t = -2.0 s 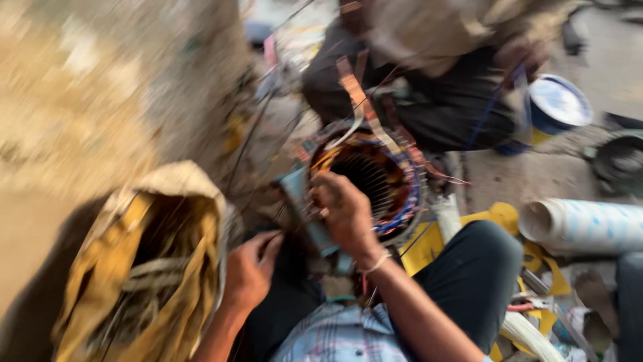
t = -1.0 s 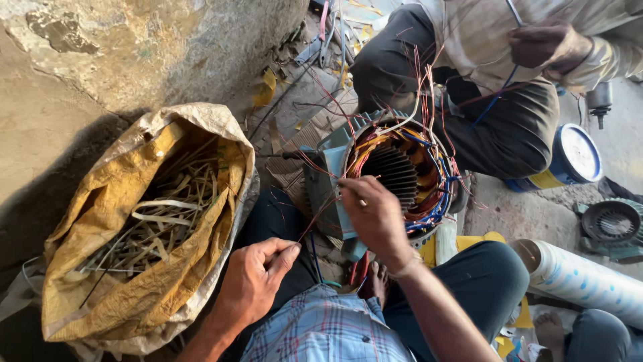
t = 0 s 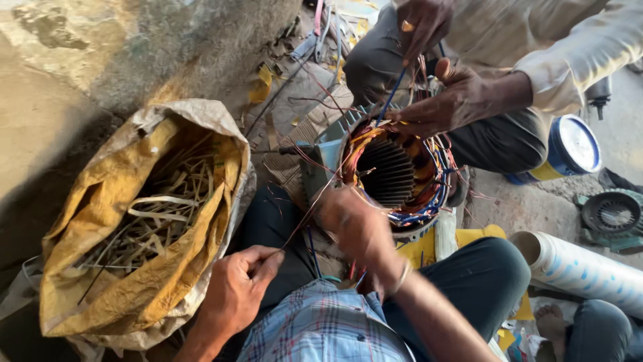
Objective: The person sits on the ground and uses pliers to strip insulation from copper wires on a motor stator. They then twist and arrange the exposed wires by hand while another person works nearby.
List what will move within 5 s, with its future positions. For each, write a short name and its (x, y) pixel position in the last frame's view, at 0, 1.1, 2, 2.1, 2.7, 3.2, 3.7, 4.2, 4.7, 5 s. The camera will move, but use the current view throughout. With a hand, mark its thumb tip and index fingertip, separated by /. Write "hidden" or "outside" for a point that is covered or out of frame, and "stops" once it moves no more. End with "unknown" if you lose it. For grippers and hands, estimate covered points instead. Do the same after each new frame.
small flat metal scraper blade: (339, 214) (361, 192) (368, 196) (360, 192) (342, 227) (325, 260) (313, 248) (310, 246) (357, 211) (358, 215)
copper lead wire: (306, 214) (313, 206) (318, 205) (322, 211) (313, 216) (316, 210) (308, 195) (312, 200) (309, 189) (305, 177)
left hand: (278, 258)/(277, 257) (289, 255)/(286, 264) (280, 256)/(280, 255) (285, 255)/(283, 254) (280, 256)/(276, 255) (282, 261)/(287, 262) (276, 250)/(274, 246) (265, 265)/(275, 263) (264, 247)/(274, 231) (254, 209)/(255, 197)
right hand: (322, 230)/(315, 219) (350, 193)/(346, 179) (352, 203)/(345, 193) (355, 194)/(350, 184) (321, 222)/(316, 213) (318, 242)/(307, 229) (306, 232)/(298, 215) (306, 246)/(297, 232) (345, 211)/(336, 196) (347, 213)/(339, 203)

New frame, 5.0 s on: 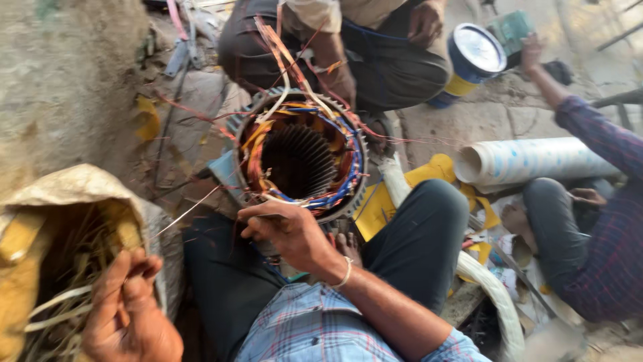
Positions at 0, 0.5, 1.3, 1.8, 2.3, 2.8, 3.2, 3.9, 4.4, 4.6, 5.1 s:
small flat metal scraper blade: (269, 219) (280, 206) (268, 212) (259, 216) (257, 194) (291, 189) (280, 194) (264, 202) (258, 220) (265, 265) (252, 258)
copper lead wire: (189, 210) (220, 224) (230, 237) (222, 236) (218, 234) (244, 231) (250, 237) (242, 242) (230, 254) (233, 235) (222, 240)
left hand: (137, 273)/(137, 259) (176, 276)/(186, 260) (238, 303)/(233, 287) (220, 297)/(196, 268) (170, 290)/(183, 278) (273, 298)/(274, 289) (278, 314)/(271, 314) (262, 310)/(259, 307) (235, 315)/(240, 301) (217, 305)/(221, 292) (206, 298)/(212, 287)
right hand: (255, 223)/(245, 216) (267, 209)/(260, 190) (267, 238)/(252, 225) (243, 230)/(233, 223) (242, 214)/(232, 204) (276, 196)/(266, 187) (262, 244)/(258, 243) (248, 216)/(241, 211) (248, 230)/(236, 228) (261, 260)/(240, 256) (243, 273)/(231, 265)

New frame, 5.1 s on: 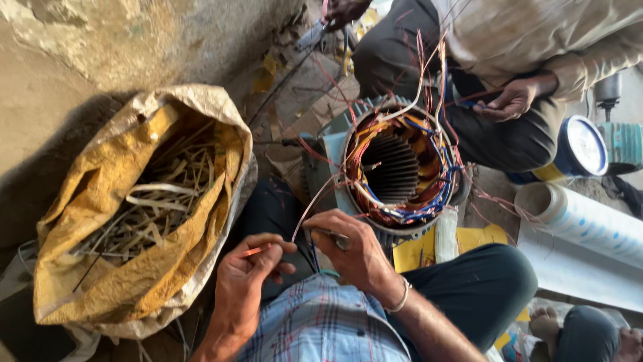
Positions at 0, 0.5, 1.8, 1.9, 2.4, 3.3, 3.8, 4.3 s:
small flat metal scraper blade: (330, 234) (326, 234) (368, 200) (351, 198) (367, 196) (404, 192) (362, 268) (378, 222)
copper lead wire: (308, 206) (309, 203) (332, 214) (325, 222) (317, 209) (373, 240) (340, 220) (330, 218)
left hand: (273, 249)/(279, 243) (286, 252)/(294, 250) (290, 275)/(305, 268) (289, 276)/(301, 269) (288, 276)/(295, 267) (362, 292)/(366, 290) (316, 285)/(329, 283) (298, 252)/(310, 246)
right hand: (316, 243)/(309, 232) (313, 234)/(305, 221) (353, 206)/(348, 194) (342, 208)/(336, 200) (317, 237)/(308, 228) (387, 197)/(381, 184) (345, 256)/(331, 248) (357, 235)/(351, 227)

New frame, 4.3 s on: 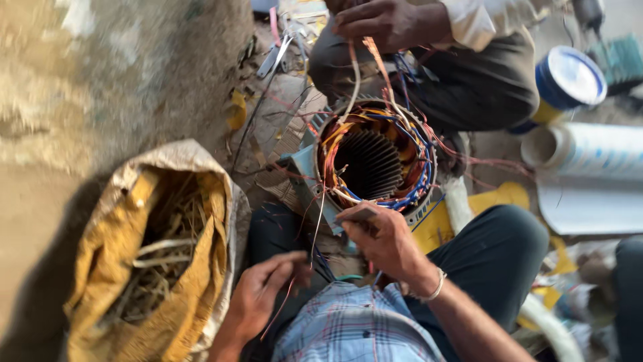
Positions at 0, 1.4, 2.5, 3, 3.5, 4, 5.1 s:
small flat metal scraper blade: (360, 217) (359, 207) (304, 252) (316, 245) (318, 200) (299, 268) (334, 201)
copper lead wire: (318, 226) (252, 119) stops
copper lead wire: hidden (315, 182) (291, 217) (293, 220) (291, 231) (290, 229) (296, 217)
left hand: (295, 267)/(307, 258) (300, 235)/(297, 220) (283, 268)/(284, 264) (280, 274)/(280, 269) (279, 274)/(280, 271) (276, 275)/(279, 270) (289, 278)/(291, 278)
right hand: (344, 236)/(337, 230) (345, 208)/(340, 195) (298, 241)/(289, 238) (305, 234)/(295, 231) (307, 219)/(296, 215) (299, 244)/(286, 238) (313, 211)/(303, 200)

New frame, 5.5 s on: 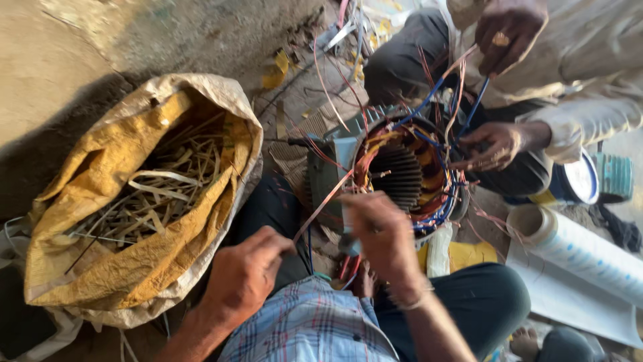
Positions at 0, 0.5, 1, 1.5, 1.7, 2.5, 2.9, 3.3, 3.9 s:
small flat metal scraper blade: (367, 216) (349, 219) (312, 287) (313, 263) (365, 194) (364, 200) (305, 243) (374, 211) (310, 252)
copper lead wire: (320, 207) (331, 214) (323, 213) (320, 210) (319, 217) (317, 213) (319, 202) (327, 221) (310, 204)
left hand: (284, 253)/(287, 253) (297, 266)/(283, 265) (287, 256)/(278, 255) (282, 254)/(278, 250) (279, 255)/(282, 253) (279, 265)/(287, 265) (281, 264)/(282, 255) (293, 262)/(301, 264) (260, 242)/(275, 241)
right hand: (351, 216)/(344, 206) (337, 221)/(334, 215) (323, 258)/(315, 253) (316, 242)/(311, 233) (345, 202)/(339, 195) (343, 203)/(336, 190) (298, 247)/(293, 235) (359, 207)/(357, 195) (308, 239)/(307, 229)

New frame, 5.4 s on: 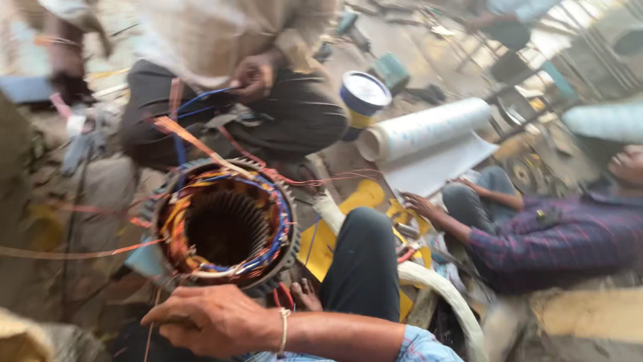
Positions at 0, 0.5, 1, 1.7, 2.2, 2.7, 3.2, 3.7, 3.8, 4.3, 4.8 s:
small flat metal scraper blade: (179, 321) (195, 311) (208, 309) (239, 301) (193, 281) outside outside outside (193, 296) (172, 294) (173, 331)
copper lead wire: hidden hidden hidden (126, 339) (198, 330) (163, 348) (152, 348) (141, 342) (145, 358) (139, 360) (123, 356)
right hand: (175, 333)/(161, 325) (185, 324)/(178, 313) (196, 324)/(192, 314) (219, 309)/(215, 300) (190, 291)/(183, 271) outside outside (179, 361)/outside (178, 311)/(158, 310) (167, 319)/(145, 316) (157, 339)/(132, 333)

